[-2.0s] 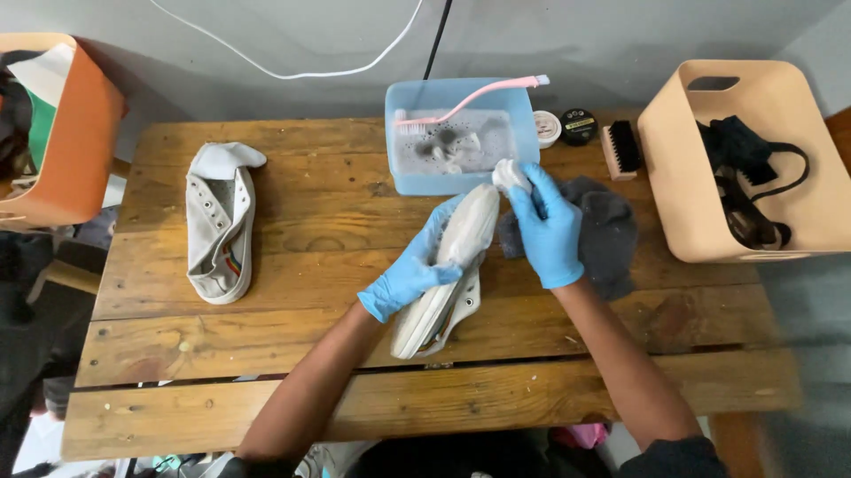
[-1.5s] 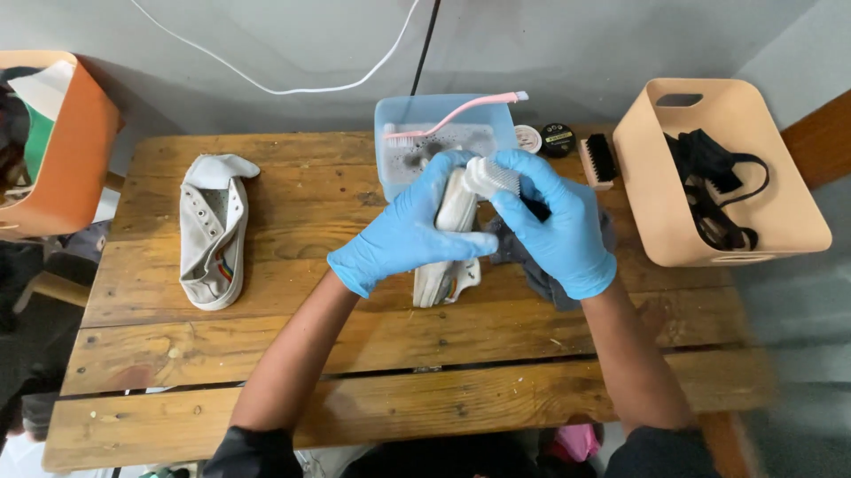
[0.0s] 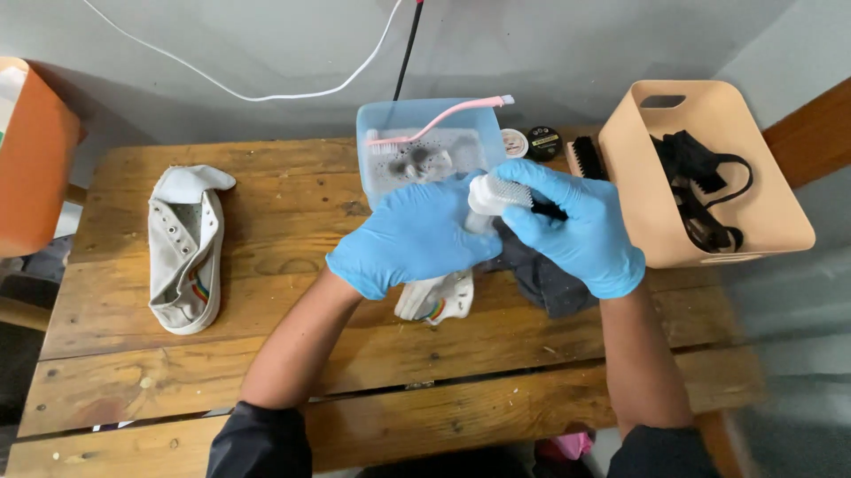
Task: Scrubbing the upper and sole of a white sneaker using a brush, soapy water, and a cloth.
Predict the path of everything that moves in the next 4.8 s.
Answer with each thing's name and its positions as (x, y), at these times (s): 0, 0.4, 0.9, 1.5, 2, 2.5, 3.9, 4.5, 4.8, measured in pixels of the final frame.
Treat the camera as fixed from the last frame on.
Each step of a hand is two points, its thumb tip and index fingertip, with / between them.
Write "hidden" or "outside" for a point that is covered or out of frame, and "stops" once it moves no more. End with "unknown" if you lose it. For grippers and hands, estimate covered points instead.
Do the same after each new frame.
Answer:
white canvas sneaker: (443, 279) (476, 248) (464, 266) (469, 238) (476, 250) (473, 249) (496, 265) (476, 255) (469, 250)
white scrub brush with black handle: (504, 195) (521, 191) (520, 213) (580, 190) (525, 204) (524, 238) (544, 224) (527, 233) (521, 230)
left hand: (504, 240)/(489, 200) (476, 267)/(489, 224) (507, 272)/(521, 207) (494, 177)/(493, 177) (498, 156)/(518, 185) (499, 151)/(490, 213) (519, 174)/(496, 225) (511, 160)/(488, 215) (505, 151)/(478, 204)
right hand: (504, 202)/(511, 164) (520, 197)/(525, 160) (514, 219)/(517, 180) (579, 198)/(591, 157) (530, 212)/(531, 176) (527, 245)/(522, 208) (546, 235)/(545, 191) (529, 237)/(522, 194) (527, 244)/(515, 201)

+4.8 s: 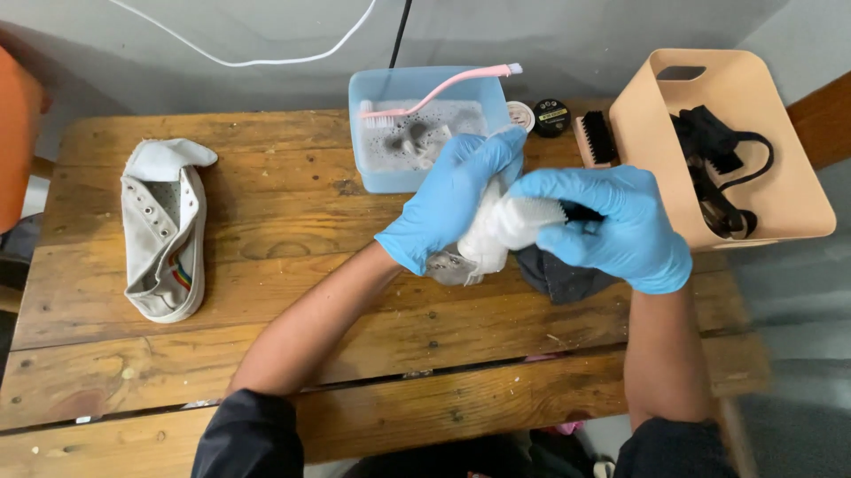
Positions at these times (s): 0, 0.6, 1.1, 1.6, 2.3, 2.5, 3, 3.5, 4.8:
white canvas sneaker: (477, 239) (482, 235) (483, 240) (483, 238) (464, 227) (505, 213) (501, 222) (502, 235) (431, 233)
white scrub brush with black handle: (535, 216) (536, 204) (540, 195) (539, 190) (514, 196) (566, 117) (638, 110) (614, 113) (554, 138)
left hand: (521, 127)/(488, 188) (525, 127)/(478, 179) (534, 141)/(483, 187) (522, 129)/(486, 190) (503, 109)/(498, 164) (531, 112)/(519, 147) (514, 180)/(547, 163) (536, 245)/(544, 191) (477, 101)/(481, 123)
right hand: (542, 233)/(529, 184) (533, 210)/(532, 175) (540, 193)/(539, 167) (537, 210)/(536, 173) (513, 209)/(510, 172) (571, 133)/(584, 95) (643, 131)/(659, 89) (617, 133)/(647, 90) (565, 159)/(575, 116)

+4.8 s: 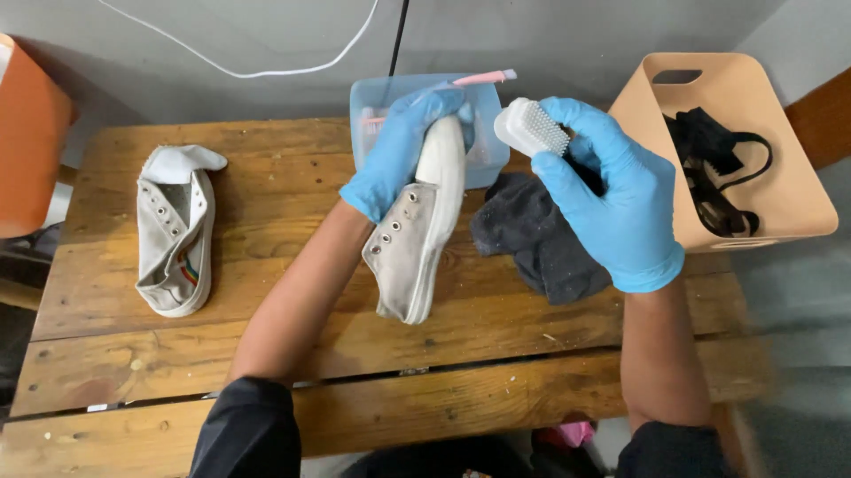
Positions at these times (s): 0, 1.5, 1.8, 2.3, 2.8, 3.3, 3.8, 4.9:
white canvas sneaker: (422, 226) (409, 222) (413, 221) (419, 235) (382, 214) (378, 192) (441, 72) (486, 115)
white scrub brush with black handle: (535, 131) (406, 289) (399, 320) (498, 164) (438, 133) (463, 110) (498, 79) (515, 130)
left hand: (463, 100)/(467, 120) (460, 117)/(446, 133) (465, 115)/(451, 140) (449, 139)/(491, 135) (399, 262)/(383, 230) (358, 219)/(363, 217) (427, 56)/(438, 78) (459, 101)/(489, 104)
right hand: (545, 151)/(553, 109) (418, 293)/(415, 277) (410, 319)/(402, 310) (467, 198)/(516, 129) (444, 156)/(436, 147) (437, 131)/(449, 149) (513, 91)/(514, 59) (500, 171)/(515, 176)

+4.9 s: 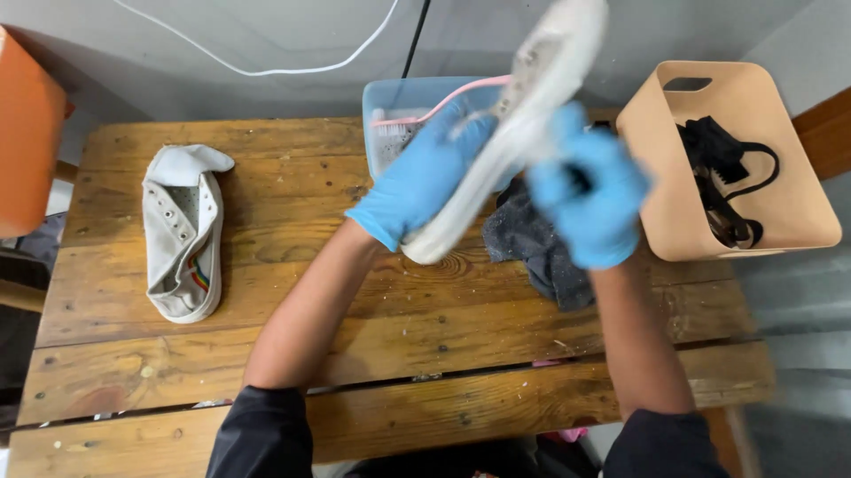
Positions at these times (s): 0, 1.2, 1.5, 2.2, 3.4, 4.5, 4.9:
white canvas sneaker: (512, 126) (512, 123) (519, 136) (534, 139) (539, 167) (550, 184) (522, 162)
white scrub brush with black handle: (543, 143) (500, 181) (489, 205) (738, 86) (690, 117) (712, 107) (671, 95)
left hand: (487, 112)/(514, 114) (495, 118)/(504, 116) (491, 123)/(510, 113) (514, 148)/(565, 169) (568, 215)/(543, 112) (580, 204)/(583, 177) (538, 143)/(517, 86)
right hand: (526, 184)/(541, 190) (522, 178)/(528, 174) (512, 194)/(519, 199) (739, 114)/(743, 83) (604, 173)/(658, 62) (637, 123)/(641, 121) (670, 126)/(693, 72)

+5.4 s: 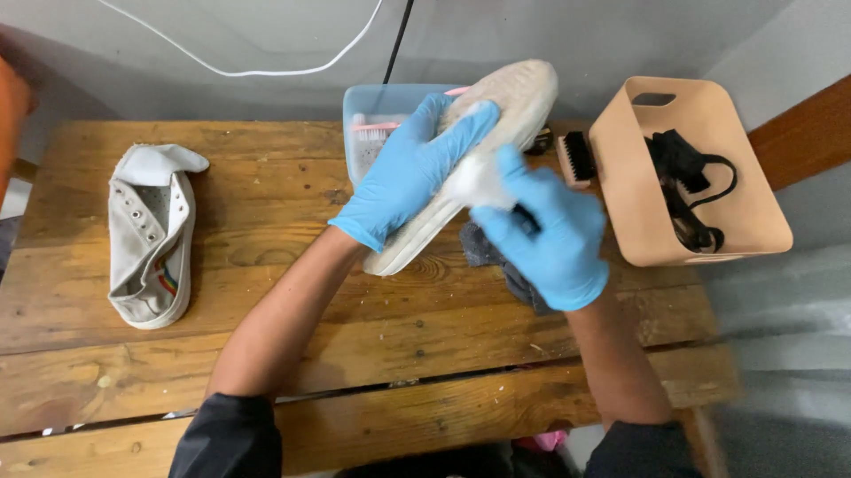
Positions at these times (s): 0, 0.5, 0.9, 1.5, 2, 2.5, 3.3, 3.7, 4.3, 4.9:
white canvas sneaker: (465, 159) (468, 165) (479, 165) (450, 133) (438, 122) (401, 134) (412, 267) (424, 260) stops
white scrub brush with black handle: (484, 185) (515, 159) (504, 188) (511, 118) (489, 127) (480, 153) (464, 201) (469, 211) (433, 257) (449, 238)
left hand: (490, 111)/(486, 107) (497, 116)/(487, 112) (500, 126)/(496, 125) (439, 83)/(465, 92) (446, 140)/(446, 52) (431, 157)/(400, 23) (459, 275)/(433, 206) (455, 278)/(427, 204) stops
right hand: (508, 184)/(534, 161) (524, 167)/(552, 150) (515, 184)/(545, 149) (504, 132)/(516, 114) (472, 142)/(475, 138) (449, 137)/(452, 130) (466, 213)/(474, 183) (473, 230)/(479, 211) (454, 248)/(464, 240) (456, 248)/(466, 235)

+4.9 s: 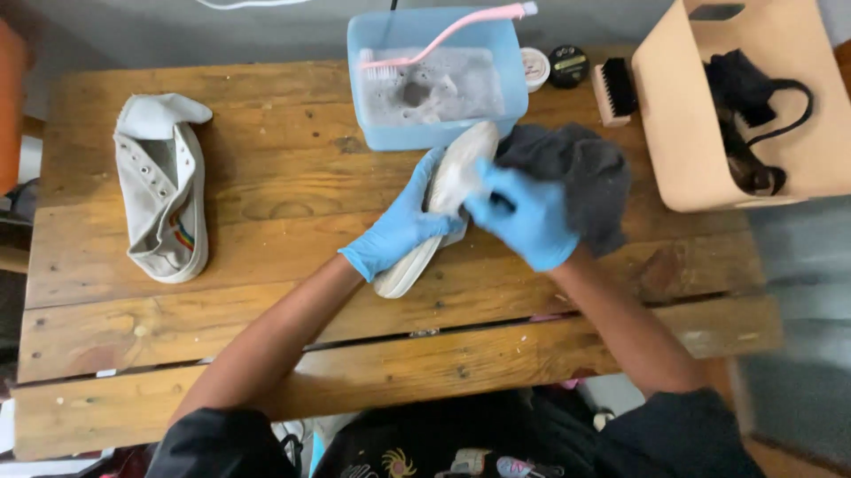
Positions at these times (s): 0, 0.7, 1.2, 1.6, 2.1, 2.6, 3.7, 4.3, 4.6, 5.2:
white canvas sneaker: (437, 208) (437, 205) (435, 210) (435, 207) (434, 207) (434, 211) (430, 204) (424, 203) (427, 209) (452, 226)
white scrub brush with black handle: (464, 183) (460, 185) (480, 166) (486, 152) (449, 206) (449, 210) (447, 205) (464, 170) (490, 137) (477, 218)
left hand: (468, 228)/(440, 145) (470, 227)/(442, 142) (467, 226)/(440, 143) (469, 229)/(441, 142) (473, 239)/(444, 141) (471, 232)/(435, 140) (469, 223)/(429, 134) (467, 220)/(423, 133) (463, 230)/(421, 140) (489, 253)/(441, 151)
right hand: (471, 194)/(482, 179) (476, 186)/(493, 176) (481, 181)/(494, 167) (487, 171)/(500, 160) (478, 193)/(492, 186) (476, 199)/(486, 183) (468, 197)/(479, 190) (466, 185)/(481, 175) (478, 170)/(493, 167) (488, 215)/(499, 201)

